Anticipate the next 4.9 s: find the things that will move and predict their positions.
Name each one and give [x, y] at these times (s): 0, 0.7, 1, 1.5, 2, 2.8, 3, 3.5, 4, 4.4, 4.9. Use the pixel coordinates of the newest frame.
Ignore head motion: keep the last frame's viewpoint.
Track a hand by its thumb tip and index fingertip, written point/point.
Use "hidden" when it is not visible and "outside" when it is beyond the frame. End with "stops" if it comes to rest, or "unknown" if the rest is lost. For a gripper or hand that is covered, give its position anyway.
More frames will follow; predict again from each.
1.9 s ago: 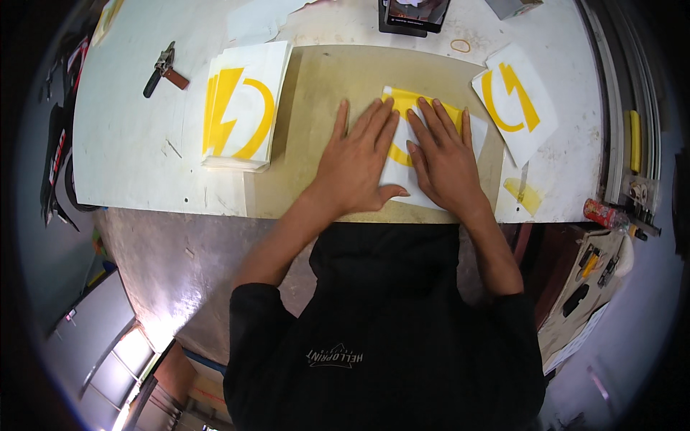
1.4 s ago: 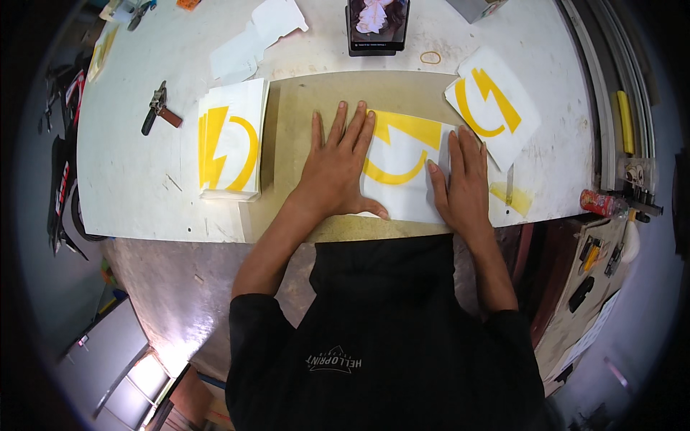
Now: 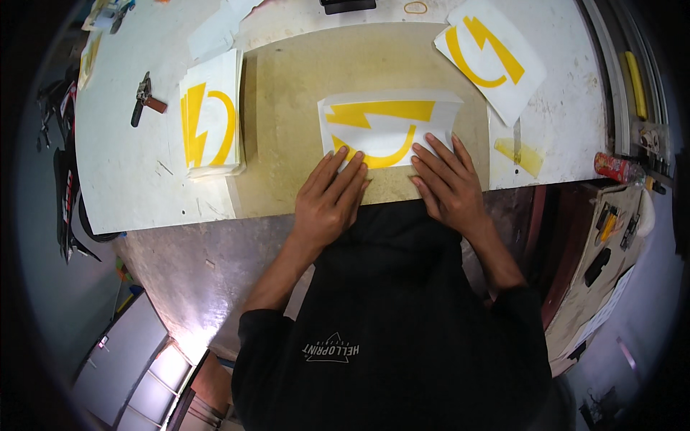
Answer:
white sheet with yellow lightning logo: [386, 129] [386, 130] [385, 130] [385, 129] [385, 131] [382, 128] [387, 128] [404, 128] [402, 129] [391, 142] [389, 134]
translucent yellow plastic squeegee: [519, 155] [519, 155] [519, 155] [519, 155] [519, 155] [399, 115] [440, 118] [432, 114] [400, 148] [397, 214] [414, 177]
left hand: [362, 182]/[364, 167] [343, 182]/[346, 165] [359, 181]/[349, 160] [388, 172]/[385, 151] [381, 154]/[366, 107] [386, 156]/[354, 97] unknown
right hand: [417, 180]/[414, 162] [381, 185]/[380, 164] [437, 181]/[445, 160] [399, 104]/[397, 92] [411, 130]/[417, 96] [406, 124]/[408, 105] [437, 138]/[443, 127] [453, 153]/[444, 114] [431, 178]/[424, 152] [427, 233]/[412, 217] [436, 186]/[431, 166]

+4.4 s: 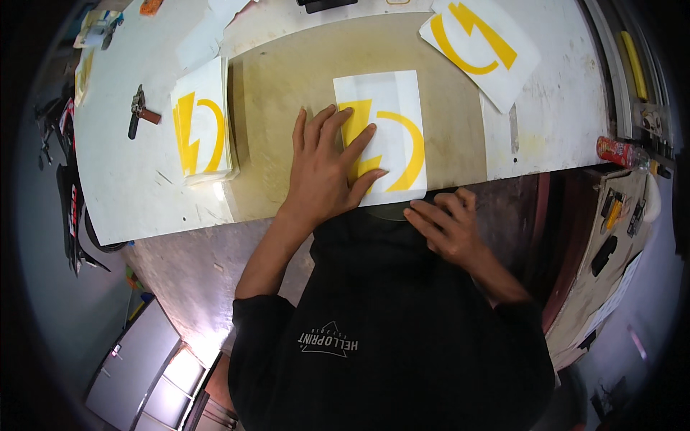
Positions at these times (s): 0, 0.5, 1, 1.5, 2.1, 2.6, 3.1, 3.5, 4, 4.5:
white sheet with yellow lightning logo: [382, 137] [379, 130] [326, 98] [198, 122] stops
white sheet with yellow lightning logo: [480, 45] [480, 45] [480, 45] [476, 43] [373, 127] [379, 141] [379, 149] [369, 145] [371, 140] [362, 102]
translucent yellow plastic squeegee: [390, 210] [402, 170] [481, 140] [496, 146] stops
left hand: [380, 169]/[370, 130] [373, 186]/[372, 135] [286, 124]/[290, 123] [212, 173]/[213, 162] [344, 119]/[349, 109] [317, 129]/[336, 137] [293, 139]/[276, 128] [305, 129]/[337, 127] [308, 117]/[334, 117] [331, 154]/[286, 121]
right hand: [426, 227]/[408, 212] [432, 180]/[424, 159] [488, 123]/[500, 100] [481, 87]/[483, 77] [409, 180]/[402, 169] [449, 130]/[448, 132] [439, 134]/[415, 135] [438, 111]/[407, 118] [427, 113]/[418, 105] [411, 128]/[414, 112]

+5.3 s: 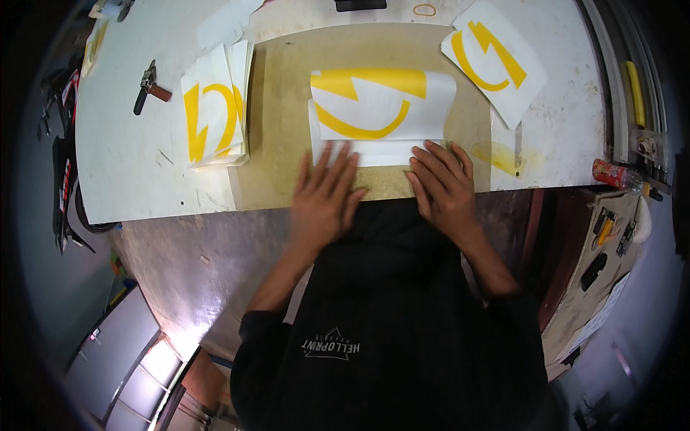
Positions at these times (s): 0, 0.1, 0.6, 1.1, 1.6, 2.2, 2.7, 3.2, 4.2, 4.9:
left hand: [357, 189]/[356, 155] [335, 196]/[330, 161] [340, 194]/[334, 162] [346, 192]/[337, 161] [348, 171]/[344, 159] [345, 175]/[322, 71] [354, 157]/[352, 120] [357, 170]/[357, 147] [339, 175]/[343, 154] [385, 164]/[377, 138]
right hand: [411, 179]/[412, 161] [396, 183]/[397, 161] [406, 210]/[411, 198] [373, 190]/[374, 163] [342, 134]/[329, 99] [347, 117]/[342, 68] [416, 146]/[404, 120] [412, 170]/[408, 146] [430, 166]/[430, 143] [388, 93]/[380, 71]

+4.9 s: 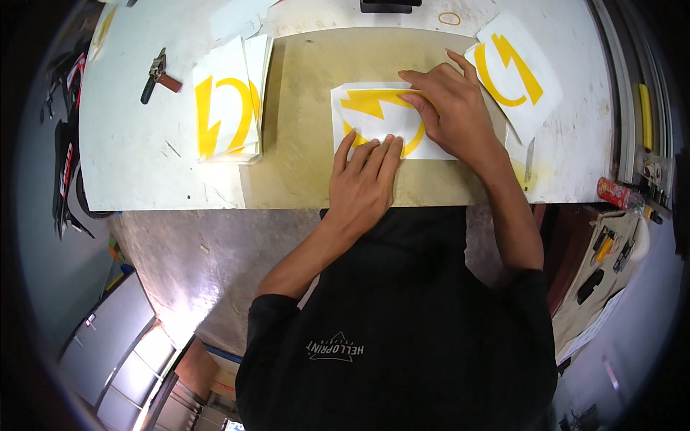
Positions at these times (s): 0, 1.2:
translucent yellow plastic squeegee: [523, 175] [486, 176]
left hand: [398, 171]/[393, 143] [390, 145]/[369, 95]
right hand: [408, 100]/[401, 78] [488, 162]/[500, 151]

